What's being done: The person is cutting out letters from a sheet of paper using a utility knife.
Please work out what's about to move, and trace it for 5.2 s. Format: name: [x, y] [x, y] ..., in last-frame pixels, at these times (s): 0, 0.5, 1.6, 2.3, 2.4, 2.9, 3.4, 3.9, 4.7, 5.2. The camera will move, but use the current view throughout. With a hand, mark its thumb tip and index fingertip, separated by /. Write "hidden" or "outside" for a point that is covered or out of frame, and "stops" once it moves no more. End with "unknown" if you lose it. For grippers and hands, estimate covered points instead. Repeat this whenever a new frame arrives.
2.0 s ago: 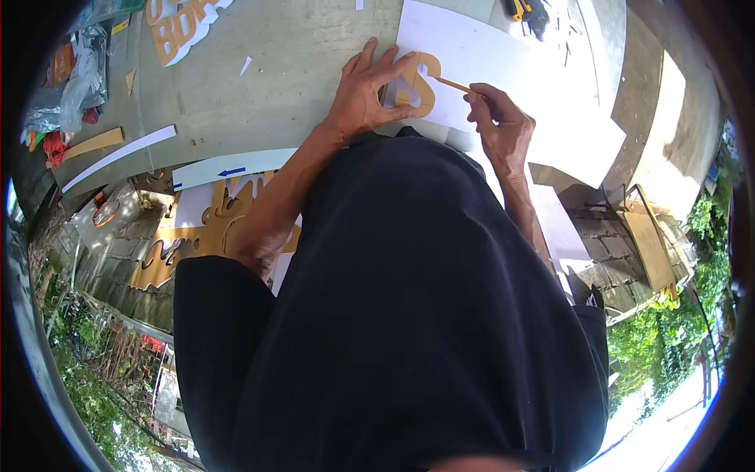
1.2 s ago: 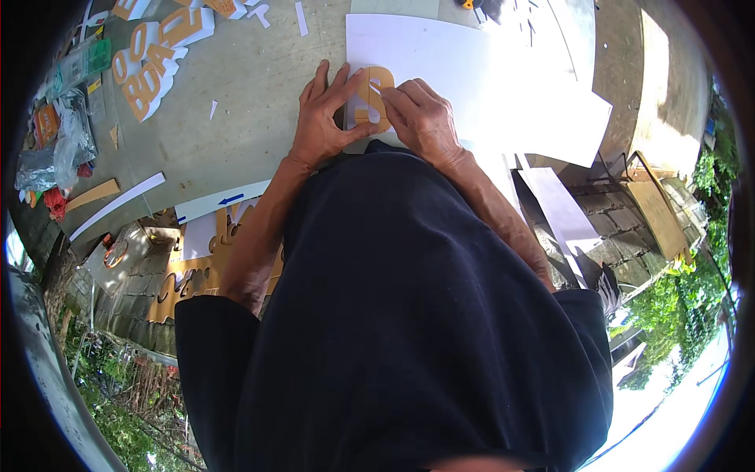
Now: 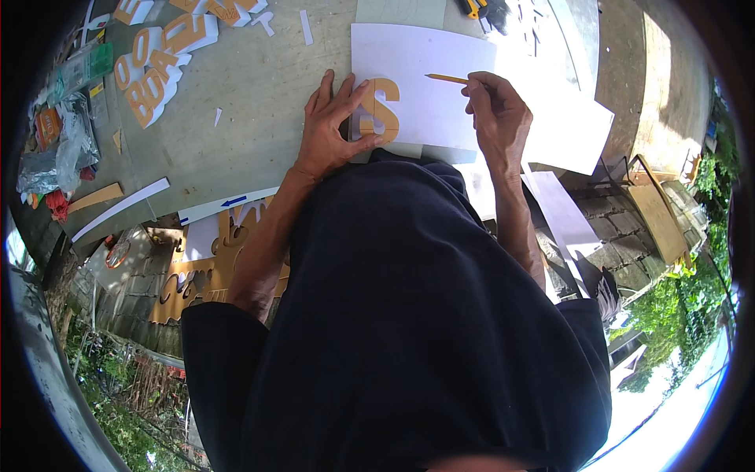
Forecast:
tan and white 3D letter S: [379, 111] [377, 114] [378, 103] [380, 99] [380, 101] [383, 108] [384, 107] [381, 111] [276, 105] [239, 97]
yellow pencil: [451, 79] [436, 90] [433, 109] [429, 113] [430, 119] [409, 130] [380, 118] [446, 106] [442, 105] [375, 65]
left hand: [382, 140]/[370, 83] [379, 145]/[366, 91] [380, 132]/[369, 76] [380, 129]/[367, 71] [381, 131]/[367, 72] [387, 140]/[373, 81] [392, 140]/[376, 81] [381, 109]/[352, 70] [258, 101]/[252, 85] [213, 97]/[206, 87]
right hand: [473, 85]/[472, 78] [458, 94]/[451, 93] [447, 117]/[446, 110] [444, 121]/[441, 115] [446, 125]/[442, 121] [425, 138]/[425, 130] [393, 121]/[391, 115] [464, 117]/[455, 107] [460, 114]/[451, 106] [390, 69]/[382, 62]

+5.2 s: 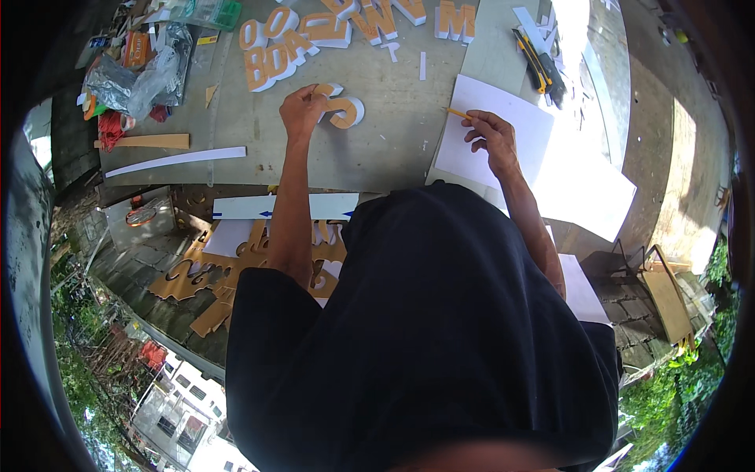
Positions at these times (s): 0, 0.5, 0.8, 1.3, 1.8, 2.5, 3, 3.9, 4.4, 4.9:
tan and white 3D letter S: [340, 106] [347, 104] [349, 105] [348, 104] [350, 100] [345, 100] [360, 98] [363, 106] stops
yellow pencil: [462, 114] [422, 79] [419, 83] [427, 87] [427, 82] [408, 84] [432, 79] [375, 70] [383, 76] [381, 77]
left hand: [320, 96]/[313, 86] [335, 91]/[328, 81] [341, 98]/[330, 83] [362, 134]/[328, 89] [363, 130]/[328, 90] [339, 128]/[327, 109] [356, 136]/[329, 103] [387, 127]/[341, 95] stops
right hand: [475, 120]/[467, 114] [435, 82]/[431, 76] [427, 84]/[427, 81] [435, 88]/[436, 89] [438, 80]/[438, 82] [418, 90]/[420, 85] [426, 90]/[415, 80] [367, 68]/[371, 72] [366, 78]/[369, 81] [368, 83]/[367, 83]

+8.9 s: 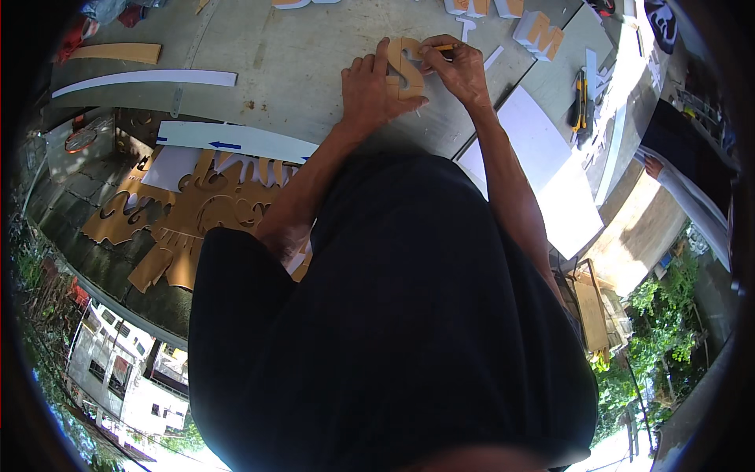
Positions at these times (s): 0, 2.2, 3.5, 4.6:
yellow pencil: [440, 47] [516, 151] stops
left hand: [421, 103]/[387, 40] [386, 92]/[370, 48] stops
right hand: [424, 50]/[422, 48] [508, 145]/[503, 141] stops

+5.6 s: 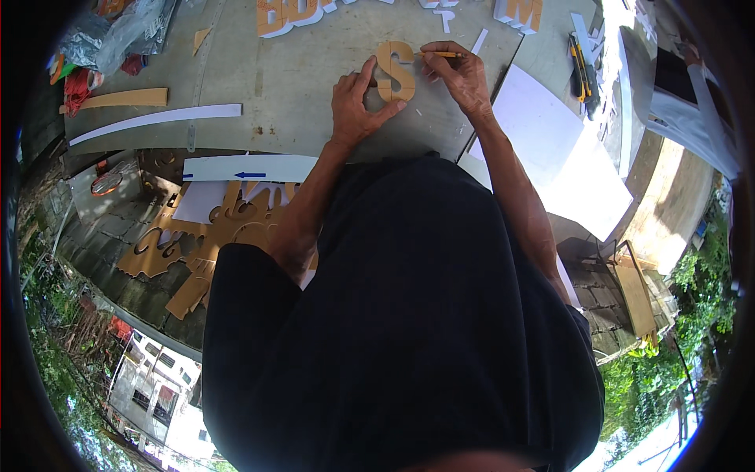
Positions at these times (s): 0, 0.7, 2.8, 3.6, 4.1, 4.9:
yellow pencil: [442, 54] [432, 54] [453, 88] [439, 89] [476, 121] [527, 86]
left hand: [404, 105]/[373, 58] [406, 108]/[378, 66] [368, 84]/[348, 51] [375, 67]/[399, 40] [401, 85]/[375, 49] [440, 136]/[434, 124]
right hand: [429, 57]/[423, 51] [421, 56]/[417, 52] [442, 93]/[437, 81] [419, 105]/[425, 82] [477, 113]/[476, 104] [522, 92]/[521, 87]

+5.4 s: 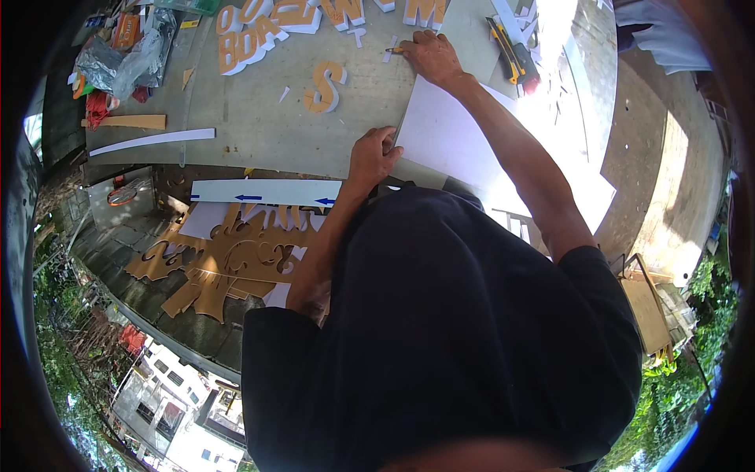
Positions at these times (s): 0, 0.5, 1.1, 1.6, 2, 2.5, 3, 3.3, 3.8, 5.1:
yellow and black utility knife: [506, 53] [506, 53] [506, 53] [506, 53] [499, 44] [493, 95] [472, 106] [474, 106] [472, 100] [471, 96]
left hand: [401, 150]/[394, 130] [404, 144]/[397, 124] [407, 133]/[393, 122] [411, 113]/[410, 105] [406, 123]/[399, 106] [409, 140]/[432, 91] [415, 140]/[442, 86] [416, 140]/[445, 88] [416, 140]/[449, 88] [415, 145]/[452, 90]
right hand: [414, 54]/[407, 49] [504, 78]/[502, 71] [503, 140]/[513, 113] [511, 124]/[521, 102] [496, 59]/[506, 49] [485, 93]/[495, 85] [464, 114]/[477, 116] stops

